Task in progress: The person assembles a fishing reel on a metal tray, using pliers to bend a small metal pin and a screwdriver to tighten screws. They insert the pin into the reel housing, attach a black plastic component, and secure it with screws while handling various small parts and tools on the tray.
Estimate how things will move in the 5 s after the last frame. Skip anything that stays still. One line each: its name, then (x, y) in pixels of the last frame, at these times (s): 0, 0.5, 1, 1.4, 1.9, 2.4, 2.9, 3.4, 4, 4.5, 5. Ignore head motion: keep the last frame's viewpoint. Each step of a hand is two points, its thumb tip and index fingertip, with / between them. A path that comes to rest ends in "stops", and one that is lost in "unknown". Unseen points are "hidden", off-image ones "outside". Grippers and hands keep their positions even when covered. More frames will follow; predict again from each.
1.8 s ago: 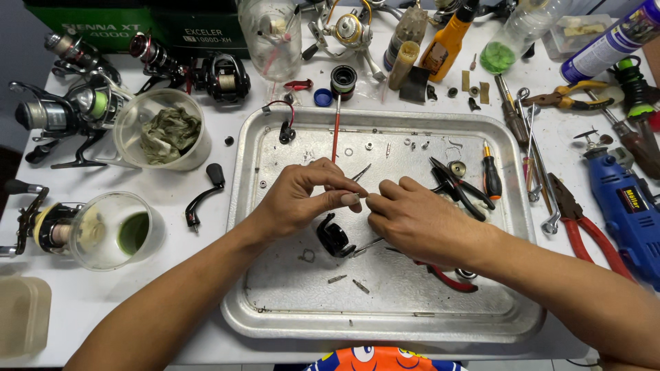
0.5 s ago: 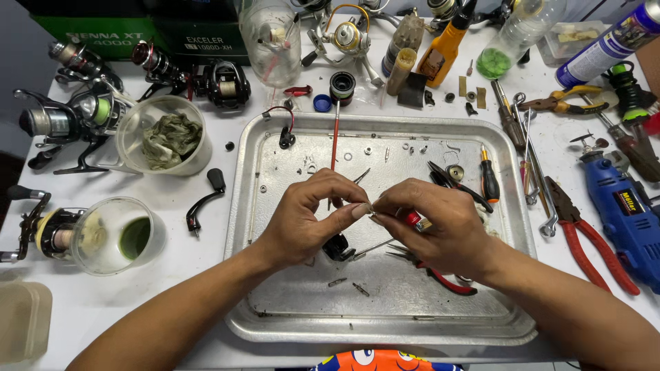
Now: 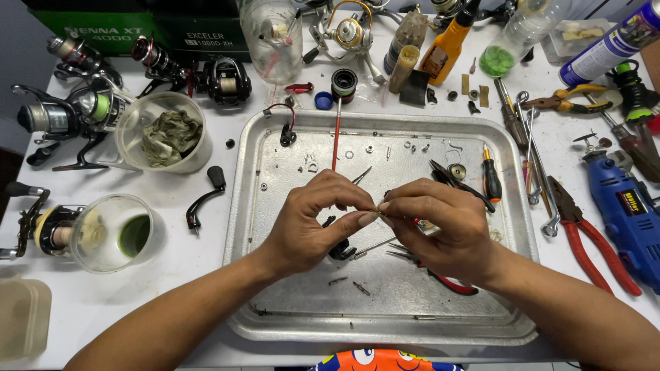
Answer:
small metal pin with spring: (378, 212) (380, 221) (380, 217) (381, 219) (380, 213) (379, 212) (381, 213) (382, 210) (380, 209) (377, 198) (378, 205)
left hand: (372, 216)/(376, 209) (377, 227)/(379, 218) (378, 225)/(384, 215) (376, 222)/(385, 219) (376, 219)/(379, 214) (377, 219)/(380, 213) (375, 220)/(382, 217) (371, 215)/(377, 213) (369, 208)/(374, 211) (365, 203)/(370, 201) (370, 211)/(374, 206)
right hand: (385, 213)/(379, 206) (391, 221)/(386, 224) (392, 220)/(391, 225) (397, 219)/(385, 220) (395, 211)/(389, 212) (396, 208)/(390, 212) (398, 208)/(392, 212) (395, 217)/(392, 202) (388, 207)/(382, 207) (393, 196)/(386, 180) (392, 200)/(385, 202)

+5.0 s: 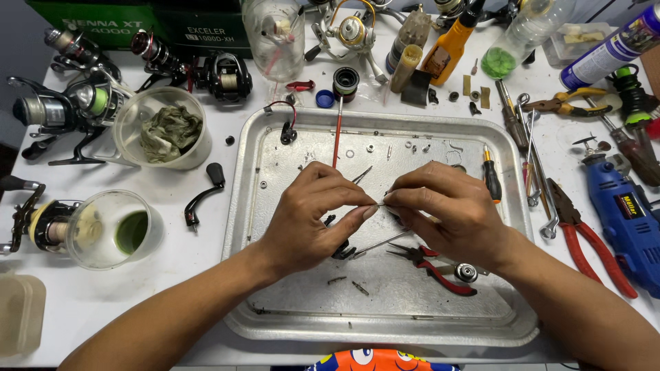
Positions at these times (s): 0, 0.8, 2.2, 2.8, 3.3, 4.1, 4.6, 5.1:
black reel rotor housing: (341, 248) (342, 248) (364, 210) (358, 204) (358, 207) (363, 212) (363, 200) (338, 162)
small metal pin with spring: (381, 204) (396, 163) hidden (384, 204) hidden hidden hidden hidden
left hand: (372, 210)/(377, 205) (343, 261)/(346, 239) (380, 227)/(388, 194) (375, 210)/(386, 190) (377, 213)/(389, 196) (366, 198)/(391, 194) (359, 192)/(384, 187) (330, 158)/(348, 146)
right hand: (394, 199)/(388, 201) (412, 164)/(409, 161) (399, 204)/(389, 207) (394, 205)/(388, 207) (393, 206)/(388, 209) (391, 205)/(384, 207) (392, 195)/(392, 184) (463, 110)/(463, 102)

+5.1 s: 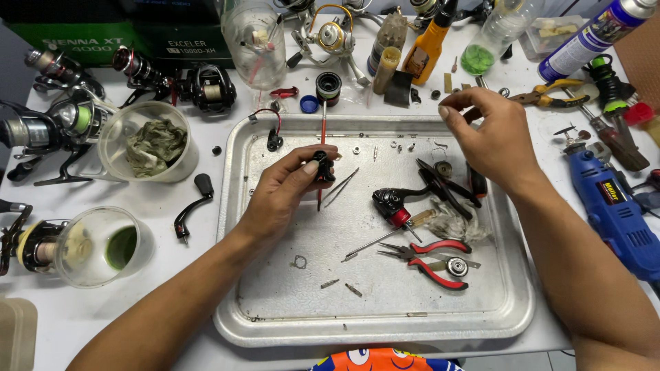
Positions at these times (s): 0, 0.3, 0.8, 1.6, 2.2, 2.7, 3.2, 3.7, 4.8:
black reel rotor housing: (323, 167) (316, 159) (320, 162) (329, 170) (335, 180) (340, 188) (341, 186) (342, 189) (328, 180)
black plastic cover piece: (416, 96) (416, 96) (414, 94) (374, 158) (342, 168) hidden hidden hidden (330, 166)
left hand: (314, 163)/(332, 151) (310, 159)/(325, 144) (316, 167)/(327, 145) (328, 173)/(336, 155) (333, 179)/(344, 166) (334, 185)/(350, 174) (332, 180)/(348, 169) (342, 187)/(353, 173) (329, 173)/(338, 164)
right hand: (444, 109)/(443, 102) (455, 97)/(453, 90) (420, 97)/(420, 83) (384, 164)/(379, 157) (352, 169)/(344, 163) (351, 173)/(347, 173) (356, 172)/(359, 175) (351, 179)/(364, 184) (347, 183)/(327, 159)

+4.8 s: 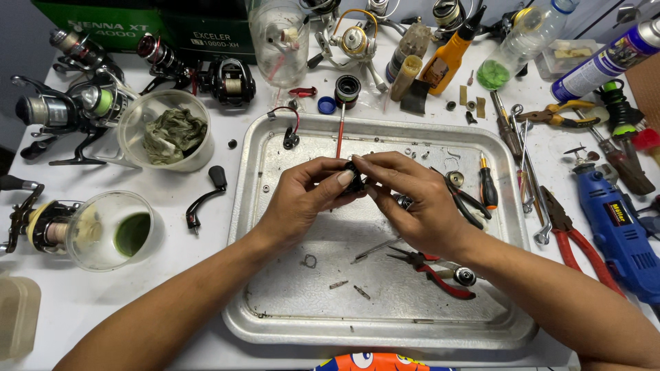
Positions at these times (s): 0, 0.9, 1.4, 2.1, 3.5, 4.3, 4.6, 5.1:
black plastic cover piece: (352, 167) (377, 174) stops
black plastic cover piece: (470, 118) (470, 118) (470, 118) (470, 118) (397, 157) (395, 173) stops
right hand: (370, 185)/(354, 160) (398, 148)/(392, 128) (481, 106)/(490, 114) (507, 117)/(510, 115) (404, 160)/(401, 155) (410, 183)/(407, 182) (380, 180)/(382, 163) (381, 183)/(382, 169)

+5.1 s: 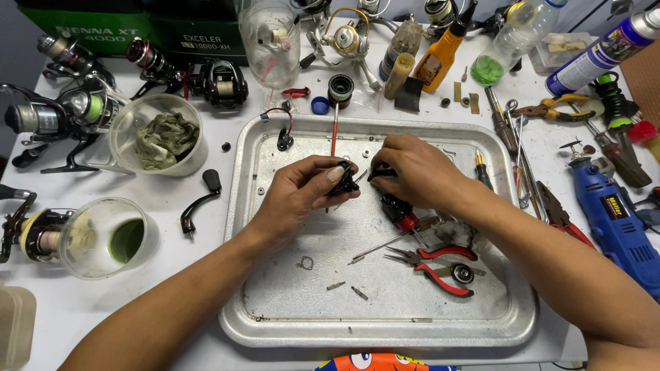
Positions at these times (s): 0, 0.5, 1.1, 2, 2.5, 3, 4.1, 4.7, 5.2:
black plastic cover piece: (371, 174) (376, 171) (350, 173) (340, 164) (344, 167) (349, 169) (349, 164) hidden hidden
left hand: (343, 165)/(353, 161) (344, 170)/(352, 165) (346, 170)/(351, 165) (340, 163)/(347, 164) (341, 165)/(348, 161) (344, 171)/(350, 161) (350, 185)/(348, 150) (355, 193)/(352, 156) (358, 202)/(355, 158)
right hand: (376, 182)/(377, 168) (376, 181)/(384, 164) (358, 179)/(350, 165) (353, 177)/(341, 159) (352, 180)/(346, 162) (352, 184)/(349, 166) (357, 183)/(350, 168) (363, 184)/(355, 160) (362, 184)/(358, 173)

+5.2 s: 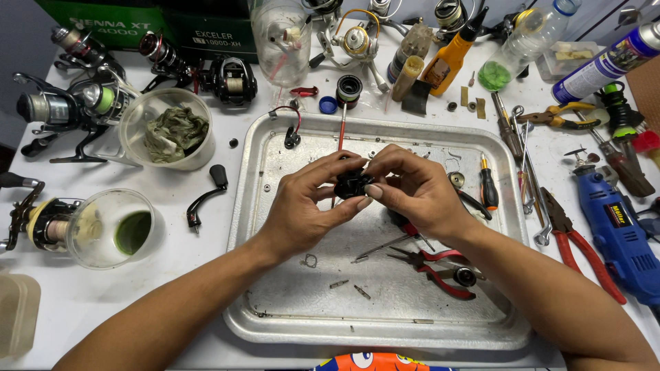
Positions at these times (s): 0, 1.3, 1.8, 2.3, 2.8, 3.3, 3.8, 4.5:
black reel rotor housing: (353, 184) (360, 186) (357, 186) (357, 186) (358, 188) (356, 183) (360, 191) (361, 197)
left hand: (366, 203)/(364, 159) (369, 202)/(365, 174) (368, 204)/(366, 170) (369, 203)/(369, 168) (365, 202)/(371, 166) (366, 196)/(371, 160) (367, 211)/(359, 157) (370, 218)/(363, 176)
right hand: (370, 185)/(367, 174) (371, 186)/(371, 173) (378, 184)/(371, 169) (382, 183)/(379, 177) (381, 187)/(375, 186) (382, 184)/(377, 173) (376, 191)/(366, 169) (377, 210)/(373, 203)

